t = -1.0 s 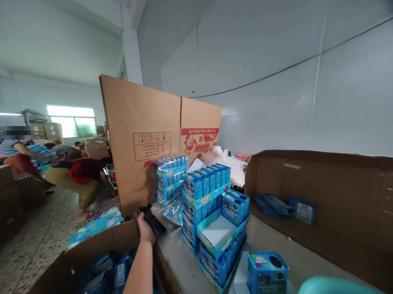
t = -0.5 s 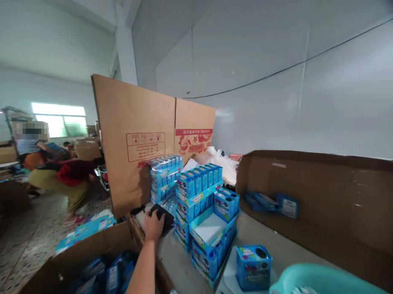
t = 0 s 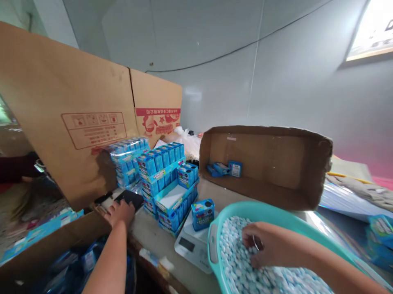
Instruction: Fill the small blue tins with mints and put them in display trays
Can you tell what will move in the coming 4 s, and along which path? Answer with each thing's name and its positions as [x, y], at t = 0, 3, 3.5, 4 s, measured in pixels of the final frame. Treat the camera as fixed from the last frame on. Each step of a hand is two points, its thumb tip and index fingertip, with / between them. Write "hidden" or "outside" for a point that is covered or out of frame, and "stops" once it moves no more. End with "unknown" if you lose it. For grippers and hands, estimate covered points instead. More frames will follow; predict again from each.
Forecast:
left hand: [131, 202]/[126, 203] [126, 210]/[106, 215] stops
right hand: [257, 265]/[250, 251] [234, 210]/[228, 214] [210, 197]/[204, 204] [219, 195]/[207, 197]

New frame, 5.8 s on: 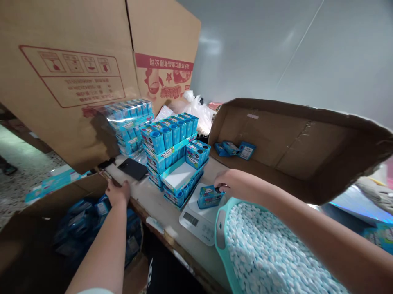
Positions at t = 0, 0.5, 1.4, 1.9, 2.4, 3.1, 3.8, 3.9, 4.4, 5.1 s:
right hand: [222, 188]/[220, 194] [225, 189]/[217, 188] [252, 225]/[252, 232] [217, 184]/[214, 186] [220, 189]/[216, 192] [246, 244]/[240, 226] [251, 222]/[256, 233] [251, 218]/[249, 223] [256, 209]/[256, 214] [221, 189]/[214, 186]

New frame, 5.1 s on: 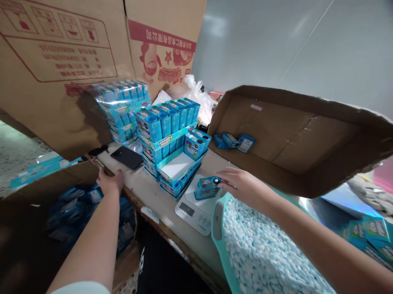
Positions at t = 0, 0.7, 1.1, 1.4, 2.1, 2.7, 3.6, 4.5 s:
right hand: [221, 182]/[213, 178] [243, 226]/[240, 228] [249, 230]/[248, 232] [248, 236]/[244, 230] [261, 209]/[257, 207] [259, 226]/[252, 216] [264, 242]/[250, 217] [266, 230]/[256, 215]

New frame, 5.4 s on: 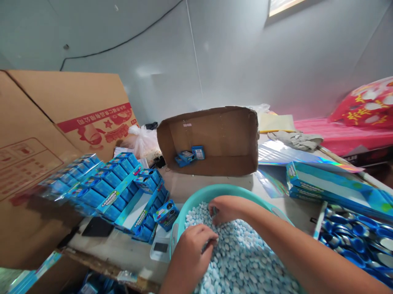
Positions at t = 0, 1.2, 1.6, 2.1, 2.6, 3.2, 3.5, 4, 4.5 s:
small blue mint tin: [166, 216] [166, 216] [166, 216] [166, 216] [166, 216] [166, 216] [166, 216] [171, 210] [140, 191]
left hand: [211, 242]/[220, 239] [168, 212]/[170, 208] [240, 282]/[238, 263] [235, 280]/[236, 270] [159, 225]/[167, 224] [179, 215]/[184, 213] [208, 232]/[209, 222] [175, 201]/[174, 209] [145, 185]/[144, 191]
right hand: [217, 225]/[212, 218] [216, 226]/[213, 218] [225, 231]/[217, 225] [227, 238]/[220, 225] [216, 233]/[216, 221] [217, 231]/[214, 218] [214, 225]/[213, 220] [212, 218]/[213, 219] [213, 218]/[213, 219]

